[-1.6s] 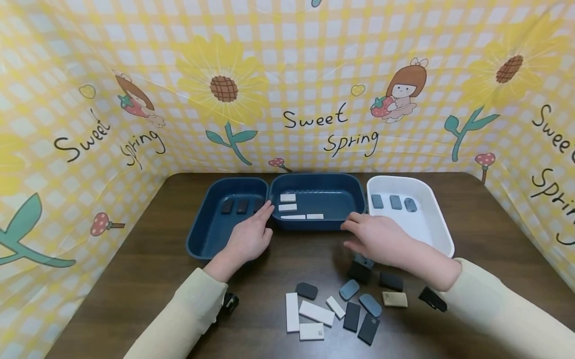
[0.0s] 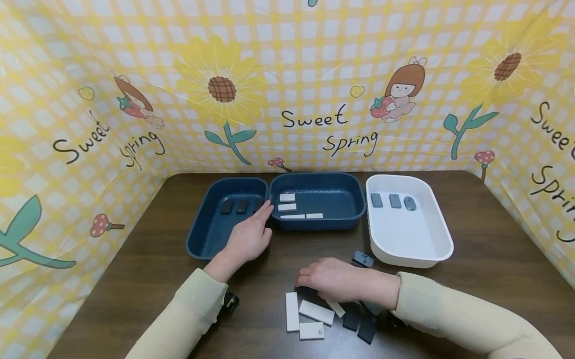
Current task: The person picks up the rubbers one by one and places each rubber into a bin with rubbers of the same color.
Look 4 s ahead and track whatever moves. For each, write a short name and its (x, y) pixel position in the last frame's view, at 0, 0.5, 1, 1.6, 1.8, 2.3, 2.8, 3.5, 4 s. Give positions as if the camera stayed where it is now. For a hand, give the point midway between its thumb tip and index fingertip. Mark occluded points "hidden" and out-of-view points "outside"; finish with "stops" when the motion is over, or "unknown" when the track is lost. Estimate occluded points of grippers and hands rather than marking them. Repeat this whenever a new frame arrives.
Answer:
black oval eraser: (305, 291) (307, 281) (307, 265) (290, 246) (282, 241) (249, 221) hidden hidden hidden
left hand: (263, 215) (263, 215) (251, 210) (191, 216) stops
right hand: (298, 289) (296, 280) (293, 265) (277, 249) (269, 243) (237, 226) (223, 235) (217, 229) (214, 225)

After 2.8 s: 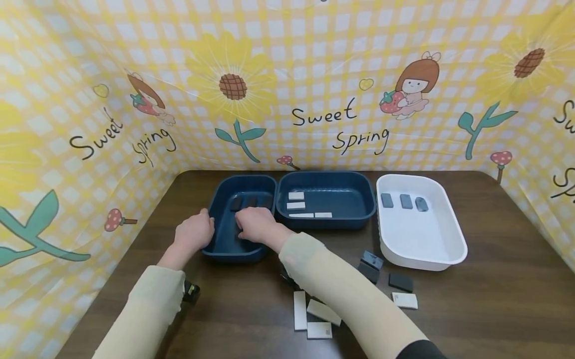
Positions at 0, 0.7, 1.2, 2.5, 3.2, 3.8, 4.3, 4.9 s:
right hand: (232, 232) (226, 226) (223, 222) (227, 212) (266, 225) (286, 308) (285, 314) (285, 300)

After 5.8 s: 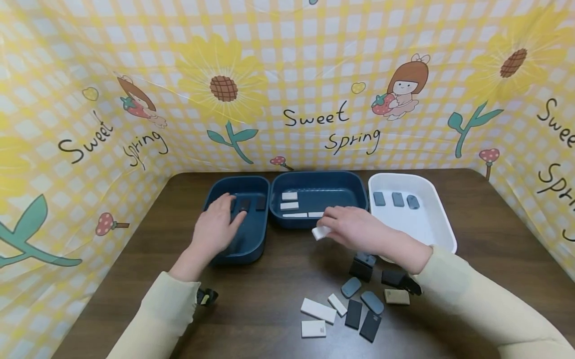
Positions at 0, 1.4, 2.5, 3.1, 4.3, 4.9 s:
long white rectangular eraser: (323, 231) (312, 199) stops
left hand: (231, 205) (273, 217) (272, 217) unknown
right hand: (311, 231) (302, 199) (297, 195) (320, 254) (336, 290) (335, 287)

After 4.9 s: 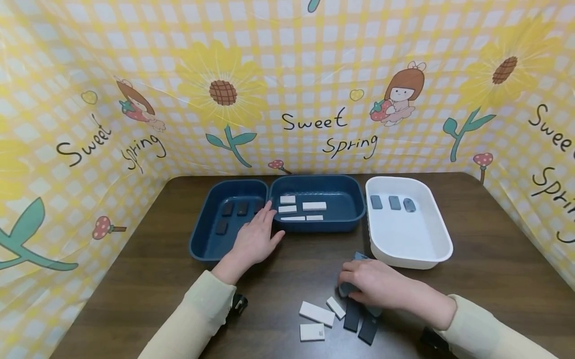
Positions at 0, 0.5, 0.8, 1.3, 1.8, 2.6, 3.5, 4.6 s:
blue oval eraser: (348, 288) (357, 269) (366, 253) (385, 212) (383, 210) (378, 216) stops
right hand: (334, 290) (341, 270) (352, 254) (369, 214) (371, 213) (366, 215) (369, 220) (346, 259)

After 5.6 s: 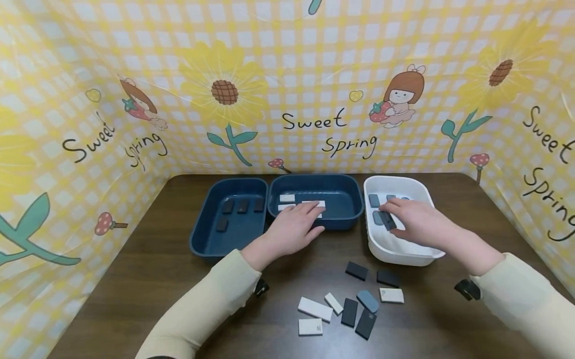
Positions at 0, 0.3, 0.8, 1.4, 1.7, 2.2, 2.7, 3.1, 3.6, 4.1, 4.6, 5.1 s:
blue rectangular eraser: (387, 220) (398, 213) (395, 214) stops
left hand: (314, 219) (341, 223) (365, 243) (365, 244) (365, 244) (366, 244) (348, 235) (301, 229) (262, 231) (257, 232) stops
right hand: (373, 223) (384, 215) (383, 216) (382, 217) (382, 216) (383, 212) (381, 214) (361, 232) (344, 260) (343, 267) (342, 269) (338, 266)

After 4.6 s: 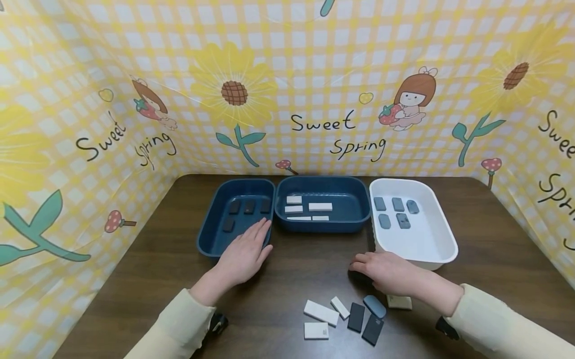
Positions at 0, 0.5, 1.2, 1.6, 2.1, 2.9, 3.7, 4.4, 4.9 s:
black rectangular eraser: (361, 275) (356, 271) (329, 247) (312, 236) (279, 221) (244, 228) stops
left hand: (263, 234) (261, 234) (205, 212) (199, 216) stops
right hand: (349, 273) (345, 270) (313, 247) (297, 236) (263, 221) (235, 229) (235, 224) (236, 224) (234, 218)

